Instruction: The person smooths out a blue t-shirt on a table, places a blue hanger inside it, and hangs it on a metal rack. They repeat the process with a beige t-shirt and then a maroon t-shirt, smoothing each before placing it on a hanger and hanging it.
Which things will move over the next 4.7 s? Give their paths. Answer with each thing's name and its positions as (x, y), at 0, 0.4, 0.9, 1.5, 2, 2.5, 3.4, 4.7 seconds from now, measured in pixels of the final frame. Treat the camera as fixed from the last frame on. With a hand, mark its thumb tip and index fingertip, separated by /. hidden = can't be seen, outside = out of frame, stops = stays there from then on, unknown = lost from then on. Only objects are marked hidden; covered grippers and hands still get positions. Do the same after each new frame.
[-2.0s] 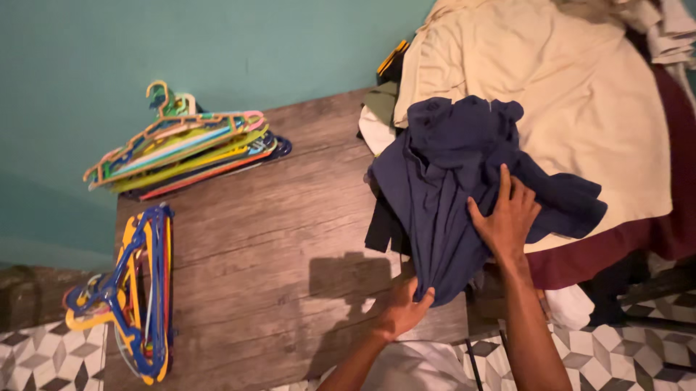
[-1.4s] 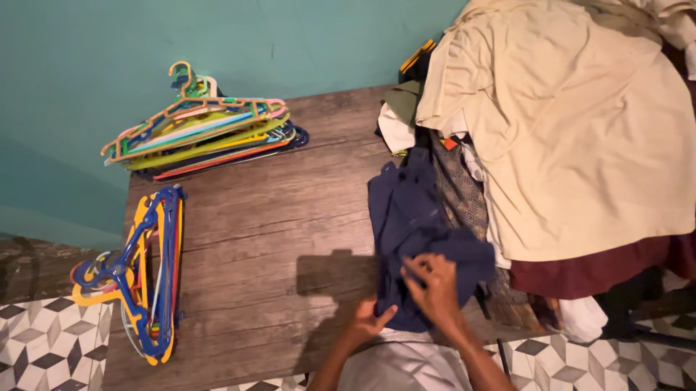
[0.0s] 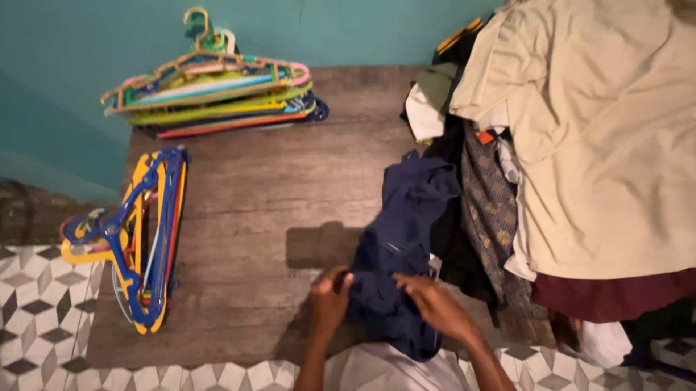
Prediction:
navy blue t-shirt: (400, 252) (377, 258) (378, 274) (372, 290) (363, 288) (344, 288) (351, 282) (323, 254)
left hand: (349, 276)/(343, 270) (302, 292)/(297, 288) (319, 310)/(304, 290) (306, 274)/(294, 261) (293, 275)/(281, 265) (258, 271)/(249, 255) (272, 294)/(274, 277) (233, 240)/(216, 228)
right hand: (408, 291)/(396, 276) (403, 287)/(411, 257) (449, 306)/(448, 289) (418, 254)/(416, 238) (411, 218)/(413, 214) (397, 213)/(398, 198) (366, 203)/(363, 179) (373, 201)/(373, 187)

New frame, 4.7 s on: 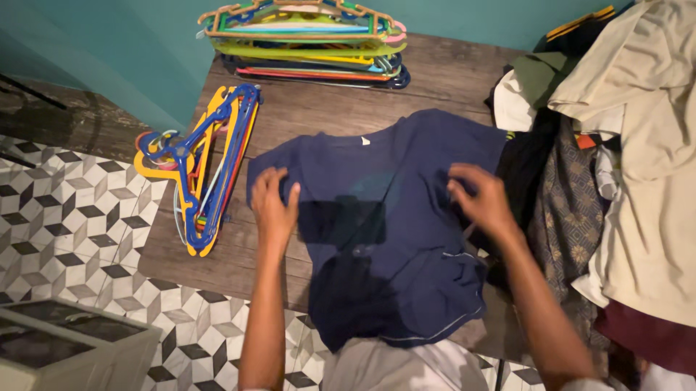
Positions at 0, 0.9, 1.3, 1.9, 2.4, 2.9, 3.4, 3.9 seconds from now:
navy blue t-shirt: (383, 226) (392, 225) (396, 238) (389, 253) (382, 257) (391, 300) (388, 299) (383, 279)
left hand: (297, 187)/(284, 171) (311, 317)/(301, 309) (291, 336)/(276, 310) (300, 278)/(287, 275) (260, 264)/(257, 263) (271, 342)/(269, 345) (306, 225)/(293, 210) (283, 213)/(281, 204)
right hand: (450, 185)/(454, 171) (565, 297)/(576, 304) (596, 317)/(597, 300) (499, 282)/(503, 268) (489, 244)/(496, 243) (504, 335)/(514, 314) (438, 217)/(441, 192) (483, 199)/(491, 190)

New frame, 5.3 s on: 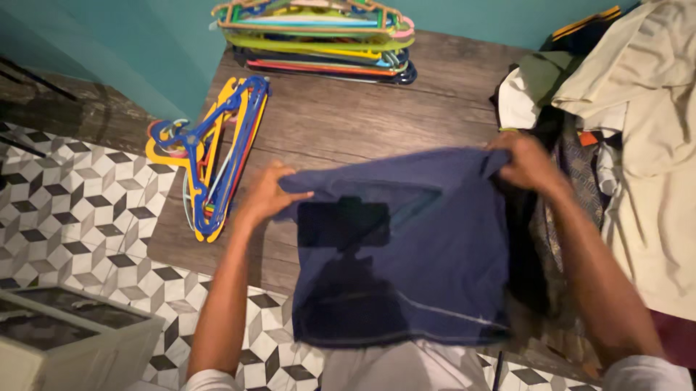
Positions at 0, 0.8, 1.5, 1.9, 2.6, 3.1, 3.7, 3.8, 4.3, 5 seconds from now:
navy blue t-shirt: (400, 244) (426, 137) (392, 201) (372, 221) (370, 227) (377, 233) (384, 260) stops
left hand: (310, 196)/(301, 175) (280, 149)/(287, 107) (258, 110)/(253, 107) (293, 200)/(286, 188) (316, 297)/(307, 300) (297, 331)/(296, 333) (304, 361)/(295, 357) (306, 357)/(299, 355) (254, 329)/(254, 324) (305, 364)/(299, 340)
right hand: (497, 167)/(487, 151) (609, 95)/(571, 76) (527, 54)/(534, 53) (460, 177)/(464, 170) (482, 294)/(488, 285) (521, 292)/(525, 294) (504, 340)/(514, 331) (499, 353)/(511, 337) (561, 333)/(556, 327) (500, 346)/(504, 333)

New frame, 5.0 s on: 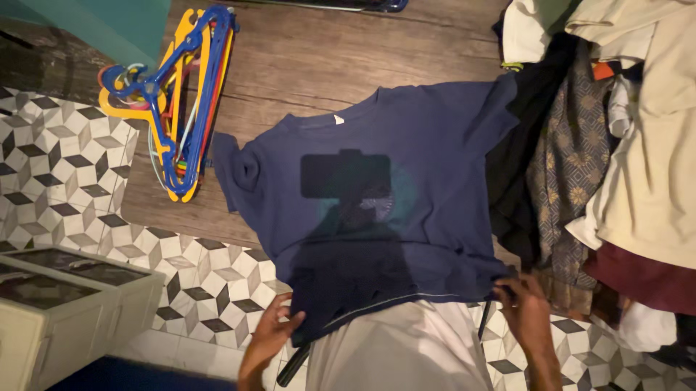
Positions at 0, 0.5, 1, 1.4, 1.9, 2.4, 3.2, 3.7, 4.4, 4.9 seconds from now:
navy blue t-shirt: (375, 206) (373, 213) (374, 210) (378, 216) (380, 212) (378, 209) (375, 194) stops
left hand: (302, 315)/(295, 293) (269, 345)/(263, 322) (306, 177)/(278, 156) (250, 200)/(251, 185) (211, 209)/(190, 217) (309, 171)/(275, 141) (272, 88)/(269, 86) (277, 151)/(262, 126) (226, 132)/(222, 129) (200, 142)/(176, 128)
right hand: (497, 291)/(502, 278) (538, 338)/(535, 327) (421, 167)/(427, 138) (456, 152)/(462, 147) (446, 118)/(458, 90) (401, 132)/(407, 100) (411, 120)/(420, 91) (430, 111)/(441, 81) (380, 127)/(383, 98) (279, 149)/(268, 120)

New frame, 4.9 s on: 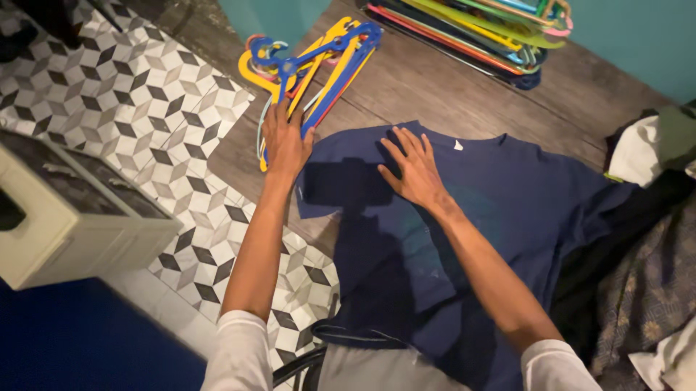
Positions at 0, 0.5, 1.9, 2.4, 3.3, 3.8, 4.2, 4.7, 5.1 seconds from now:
navy blue t-shirt: (440, 244) (440, 244) (440, 244) (440, 244) (440, 244) (447, 238) (449, 235) stops
blue plastic hanger: (310, 87) (310, 86) (482, 173) (468, 178) (540, 153) (544, 140) (520, 140) (519, 131) (516, 122)
left hand: (313, 132)/(301, 111) (301, 132)/(298, 122) (421, 198)/(427, 193) (410, 197)/(414, 192) (424, 146)/(435, 137) (420, 140)/(424, 138) (419, 134)/(427, 127) (415, 125)/(425, 124) (421, 123)/(431, 121)
right hand: (380, 170)/(384, 141) (375, 175)/(379, 146) (471, 215)/(473, 207) (473, 219)/(484, 211) (532, 193)/(582, 154) (542, 182)/(587, 140) (524, 184)/(556, 134) (536, 169)/(557, 118) (541, 154)/(549, 102)

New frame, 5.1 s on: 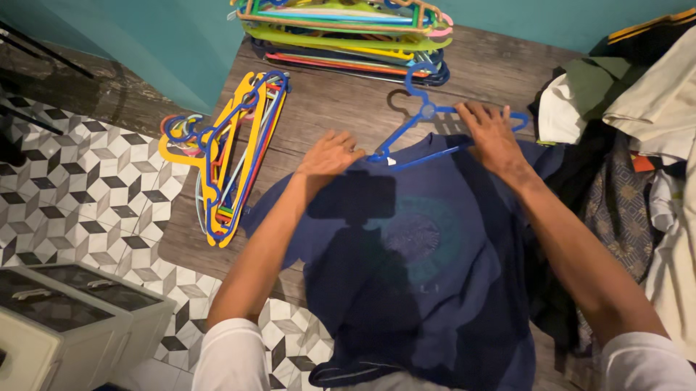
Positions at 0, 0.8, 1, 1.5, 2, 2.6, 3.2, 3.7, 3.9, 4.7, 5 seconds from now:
blue plastic hanger: (435, 133) (387, 151) (385, 148) (377, 146) (376, 150) (387, 152) (394, 155) (398, 148) (396, 145) (407, 148) (428, 140)
left hand: (349, 159)/(359, 154) (373, 149)/(364, 137) (369, 141)/(364, 142) (357, 143)/(355, 145) (356, 148)/(353, 146) (369, 148)/(369, 141) (375, 149)/(375, 143) (385, 143)/(384, 137) (385, 138)/(383, 132) (400, 144)/(395, 133) (373, 144)/(372, 132)
right hand: (471, 152)/(458, 105) (420, 175)/(404, 128) (418, 175)/(404, 130) (407, 183)/(405, 161) (446, 168)/(447, 152) (444, 163)/(440, 148) (459, 155)/(461, 152) (450, 145)/(452, 141) (452, 154)/(456, 147) (419, 144)/(414, 136) (443, 130)/(441, 125)

